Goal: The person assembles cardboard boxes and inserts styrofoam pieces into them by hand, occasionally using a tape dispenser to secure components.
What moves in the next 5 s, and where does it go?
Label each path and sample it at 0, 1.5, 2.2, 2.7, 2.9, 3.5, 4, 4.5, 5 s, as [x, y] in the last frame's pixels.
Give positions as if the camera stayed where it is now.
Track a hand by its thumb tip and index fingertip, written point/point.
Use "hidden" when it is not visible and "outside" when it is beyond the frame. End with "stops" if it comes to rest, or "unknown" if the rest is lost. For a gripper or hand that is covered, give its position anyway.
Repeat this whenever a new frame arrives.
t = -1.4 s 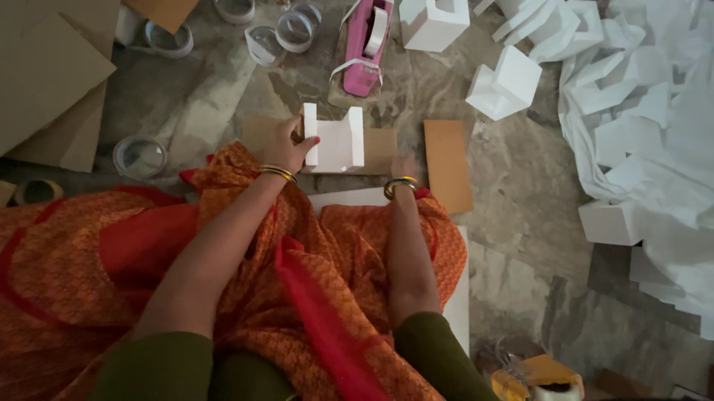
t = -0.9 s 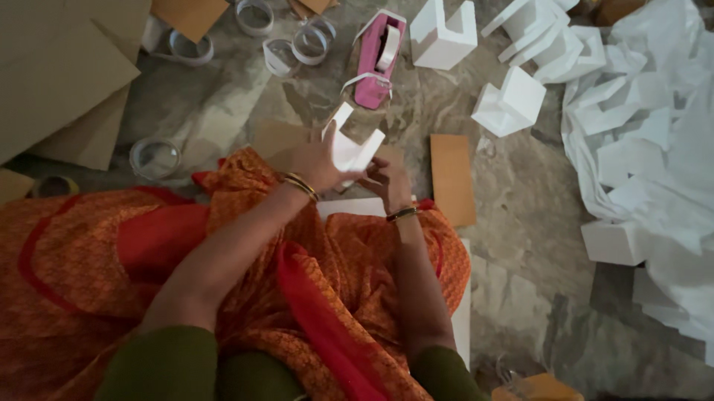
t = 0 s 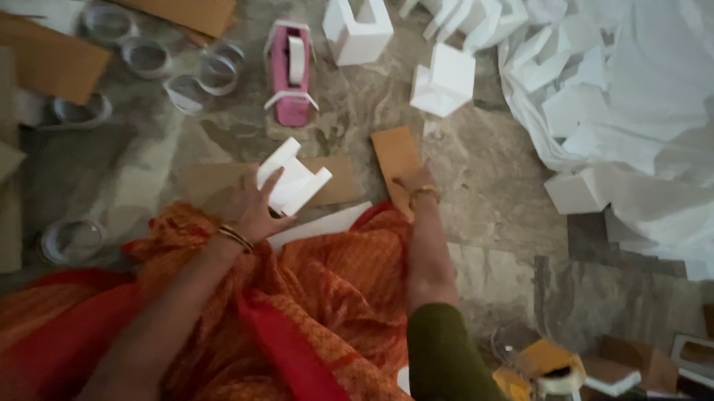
white U-shaped styrofoam piece: [292, 180] [298, 193] [296, 193] [303, 190] [304, 196] [304, 204] [306, 199] [304, 198] [307, 193]
brown cardboard strip: [398, 165] [299, 205] [303, 200] [303, 195] [296, 203] [295, 210] [307, 203] [307, 226] [305, 227]
left hand: [292, 221]/[280, 168] [305, 235]/[296, 199] [309, 237]/[286, 192] [310, 235]/[289, 201] [305, 236]/[287, 197] [290, 244]/[286, 207] [284, 234]/[284, 196] [290, 187]/[286, 170] [290, 128]/[280, 130]
right hand: [391, 179]/[420, 161] [310, 230]/[313, 189] [330, 241]/[313, 207] [310, 223]/[321, 216] [311, 216]/[314, 208] [308, 199]/[300, 164] [322, 186]/[318, 169] [320, 179]/[318, 162] [320, 180]/[319, 160]

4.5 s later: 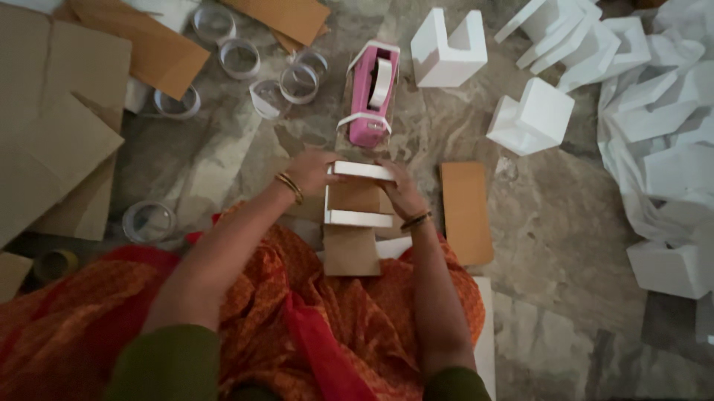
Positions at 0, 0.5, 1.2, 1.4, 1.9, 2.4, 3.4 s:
white U-shaped styrofoam piece: [357, 194] [360, 189] [363, 193] [365, 192] [361, 196] [346, 190] [340, 180]
brown cardboard strip: [354, 226] [349, 227] [350, 231] [351, 230] [350, 232] [337, 225] [325, 218]
left hand: [346, 180]/[345, 162] [359, 121]/[348, 121] [351, 189]/[337, 158] [350, 182]/[338, 148] [367, 144]/[355, 141] [332, 143]/[322, 134] [350, 159]/[349, 140]
right hand: [377, 179]/[379, 160] [376, 179]/[380, 159] [381, 180]/[383, 162] [383, 179]/[384, 161] [381, 184]/[383, 164] [364, 174]/[364, 154] [367, 178]/[372, 187]

